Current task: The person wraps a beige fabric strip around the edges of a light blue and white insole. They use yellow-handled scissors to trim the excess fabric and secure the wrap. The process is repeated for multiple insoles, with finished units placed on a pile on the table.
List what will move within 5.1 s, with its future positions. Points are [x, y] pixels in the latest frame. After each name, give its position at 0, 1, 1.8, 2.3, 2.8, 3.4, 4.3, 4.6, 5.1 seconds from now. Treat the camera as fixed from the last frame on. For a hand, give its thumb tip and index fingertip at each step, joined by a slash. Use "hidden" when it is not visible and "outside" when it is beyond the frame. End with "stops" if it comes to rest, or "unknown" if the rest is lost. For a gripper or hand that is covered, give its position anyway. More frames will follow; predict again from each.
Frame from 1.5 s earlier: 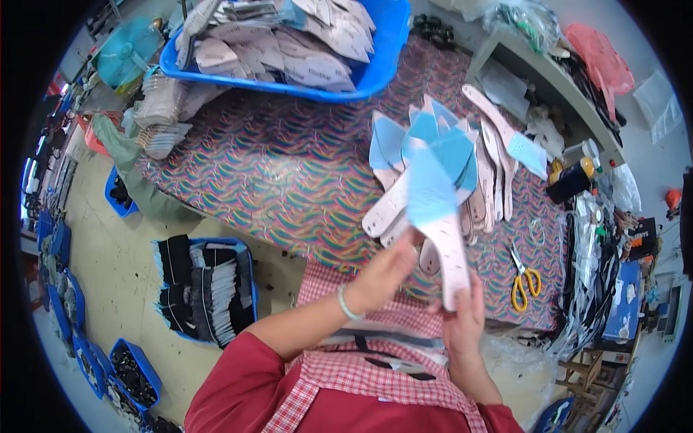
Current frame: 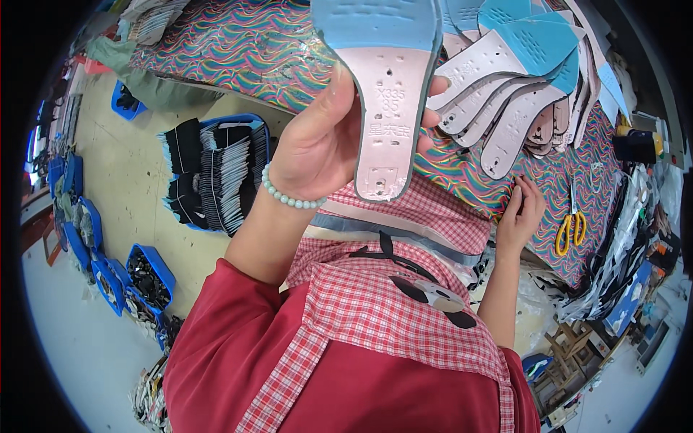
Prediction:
light blue and white insole: [387, 67] [389, 73] outside hidden hidden hidden hidden hidden hidden
beige fabric strip: hidden hidden hidden hidden hidden hidden [394, 250] [360, 239] [339, 237]
left hand: [327, 62]/[414, 58] [362, 82]/[356, 69] outside unknown
right hand: [519, 190]/[519, 180] [516, 193]/[518, 185] [508, 205]/[511, 195] [510, 203]/[512, 194] [508, 203]/[511, 192] [504, 203]/[544, 190] [469, 264]/[471, 257] [400, 247]/[402, 240] [368, 237]/[362, 234]

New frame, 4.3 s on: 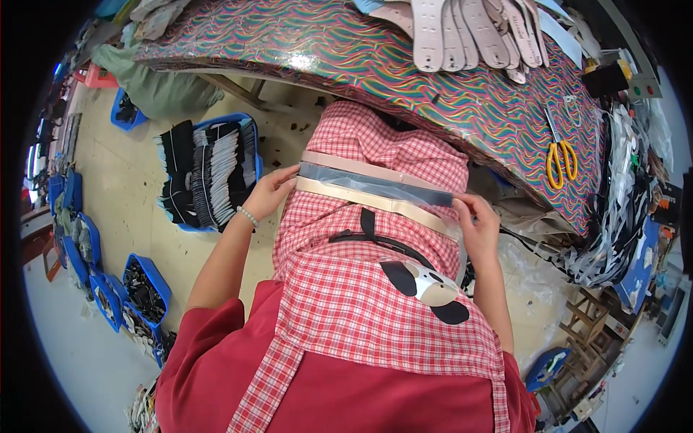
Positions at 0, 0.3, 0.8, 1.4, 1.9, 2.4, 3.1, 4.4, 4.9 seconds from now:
beige fabric strip: [374, 201] [336, 189] [312, 183] [266, 213] [235, 159] [195, 113] [251, 119] [246, 129] [248, 128]
left hand: [293, 181]/[297, 167] [292, 192]/[295, 178] [274, 176]/[281, 176] [245, 259]/[246, 254] [243, 165]/[279, 159] [209, 111]/[231, 81] [216, 116]/[265, 87] [210, 121]/[250, 99] [215, 120]/[254, 98]
right hand: [457, 204]/[458, 197] [373, 180]/[374, 172] [339, 170]/[334, 174] [293, 170]/[292, 163] [265, 150]/[265, 128] [258, 144]/[253, 114] [261, 134]/[268, 123] [265, 138]/[267, 134] [260, 141]/[266, 132]

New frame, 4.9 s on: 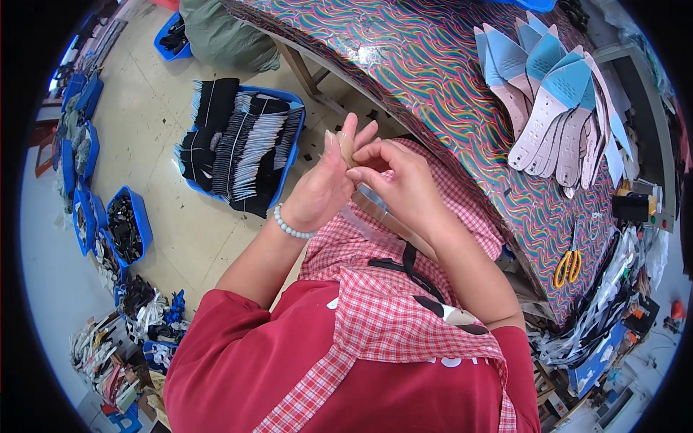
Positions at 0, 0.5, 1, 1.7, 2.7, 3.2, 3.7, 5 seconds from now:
beige fabric strip: [348, 152] [348, 155] [428, 103] [540, 304] [476, 224] [449, 219] [453, 330] [501, 208]
left hand: [323, 131]/[358, 117] [329, 137]/[357, 121] [279, 170]/[287, 166] [433, 258]/[455, 256] unknown
right hand: [357, 172]/[362, 162] [363, 176]/[363, 169] [576, 136]/[564, 127] [653, 341]/[655, 332] [484, 334]/[491, 332] [504, 361]/[507, 361] [469, 380]/[463, 381] [539, 195]/[529, 186]

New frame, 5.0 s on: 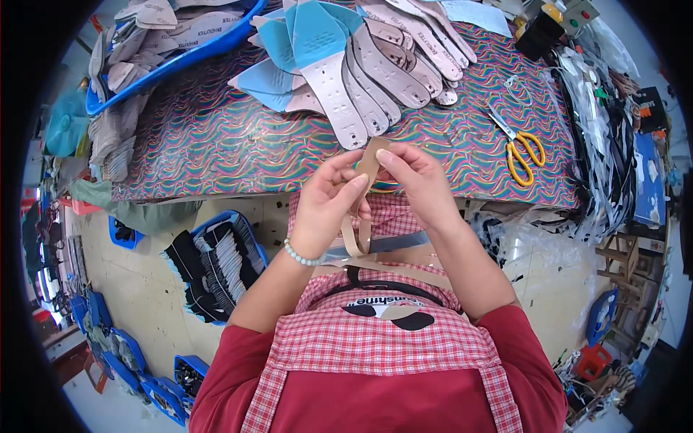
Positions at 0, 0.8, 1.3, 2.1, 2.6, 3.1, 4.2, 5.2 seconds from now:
light blue and white insole: [326, 71] [317, 70] [318, 117] [321, 186] [308, 193] [294, 201] [284, 159] [315, 230]
beige fabric strip: [361, 200] [356, 220] [355, 231] [372, 198] [351, 218] [345, 202] [337, 238] [355, 213]
left hand: [363, 180]/[358, 153] [297, 122]/[312, 131] [323, 191]/[328, 198] [326, 175]/[329, 161] [318, 195]/[347, 161] [288, 187]/[320, 146] [306, 151]/[336, 159] [330, 227]/[324, 210]
right hand: [386, 152]/[375, 152] [377, 129]/[373, 124] [360, 170]/[347, 166] [364, 163]/[364, 157] [351, 197]/[336, 193] [354, 234]/[348, 227] [360, 190]/[353, 154] [380, 219]/[371, 199]

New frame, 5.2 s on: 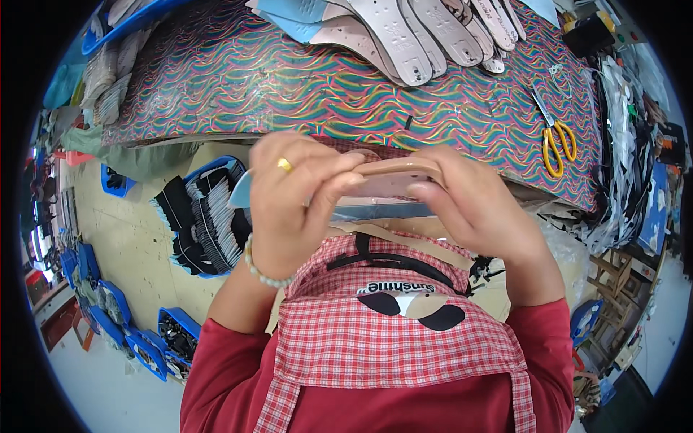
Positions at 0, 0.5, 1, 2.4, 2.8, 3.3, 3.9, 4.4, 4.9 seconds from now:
light blue and white insole: [341, 184] [367, 182] [316, 155] [261, 137] [271, 149] [349, 130] [350, 139] [359, 143] [375, 141]
beige fabric strip: [390, 169] [396, 161] [362, 147] [349, 190] [376, 170] [420, 136] [427, 132] [432, 139] [438, 133]
yellow-handled scissors: [553, 132] [553, 132] [553, 132] [553, 132] [547, 131] [536, 147] [443, 135] [449, 144] [459, 130]
left hand: [354, 182]/[350, 160] [383, 199]/[398, 167] [322, 129]/[343, 89] [309, 163]/[312, 142] [286, 129]/[291, 116] [377, 130]/[380, 113] [377, 136]/[378, 122] [381, 142]/[382, 128] [397, 145]/[397, 131]
right hand: [420, 181]/[412, 155] [426, 179]/[414, 131] [356, 162]/[363, 141] [370, 203]/[363, 178] [549, 155]/[562, 139] [527, 140]/[545, 128] [407, 156]/[433, 96] [413, 163]/[436, 106] [429, 148]/[443, 103]

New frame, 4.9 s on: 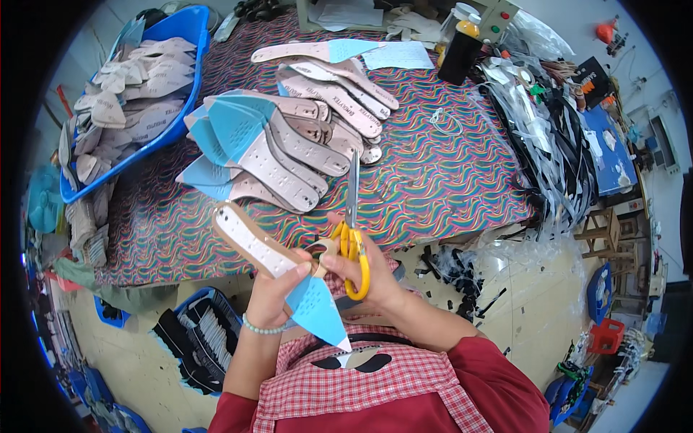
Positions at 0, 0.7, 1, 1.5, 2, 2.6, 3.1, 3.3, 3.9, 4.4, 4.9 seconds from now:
light blue and white insole: [286, 271] [266, 275] [255, 259] [251, 268] [285, 317] [175, 225] [175, 225] [175, 225] [175, 225] [175, 225] hidden
light blue and white insole: [257, 154] [257, 154] [257, 154] [257, 154] [257, 154] [257, 154] [255, 159] [228, 196] [271, 275] [268, 278] [226, 288]
beige fabric strip: [323, 251] [299, 264] [309, 241] [309, 241] [309, 241] [313, 267] [317, 268] [320, 268] [291, 281] [276, 282] [247, 289]
yellow-handled scissors: [352, 233] [355, 289] [414, 208] [439, 174] stops
left hand: [303, 267]/[303, 255] [277, 252]/[294, 247] [274, 240]/[290, 240] [276, 264]/[285, 249] [250, 299]/[281, 245] [261, 228]/[227, 200] [289, 194]/[244, 164] [239, 265]/[227, 212] [278, 264]/[286, 251] [280, 277]/[279, 259] [220, 279]/[246, 229]
right hand: [325, 261]/[333, 217] [345, 319]/[334, 257] [414, 225]/[413, 196] [318, 272]/[318, 271] [302, 313]/[296, 320] [356, 194]/[350, 197] [324, 186]/[317, 180] [326, 183]/[319, 178] [315, 254]/[310, 250] [301, 260]/[302, 251] [292, 284]/[281, 274]

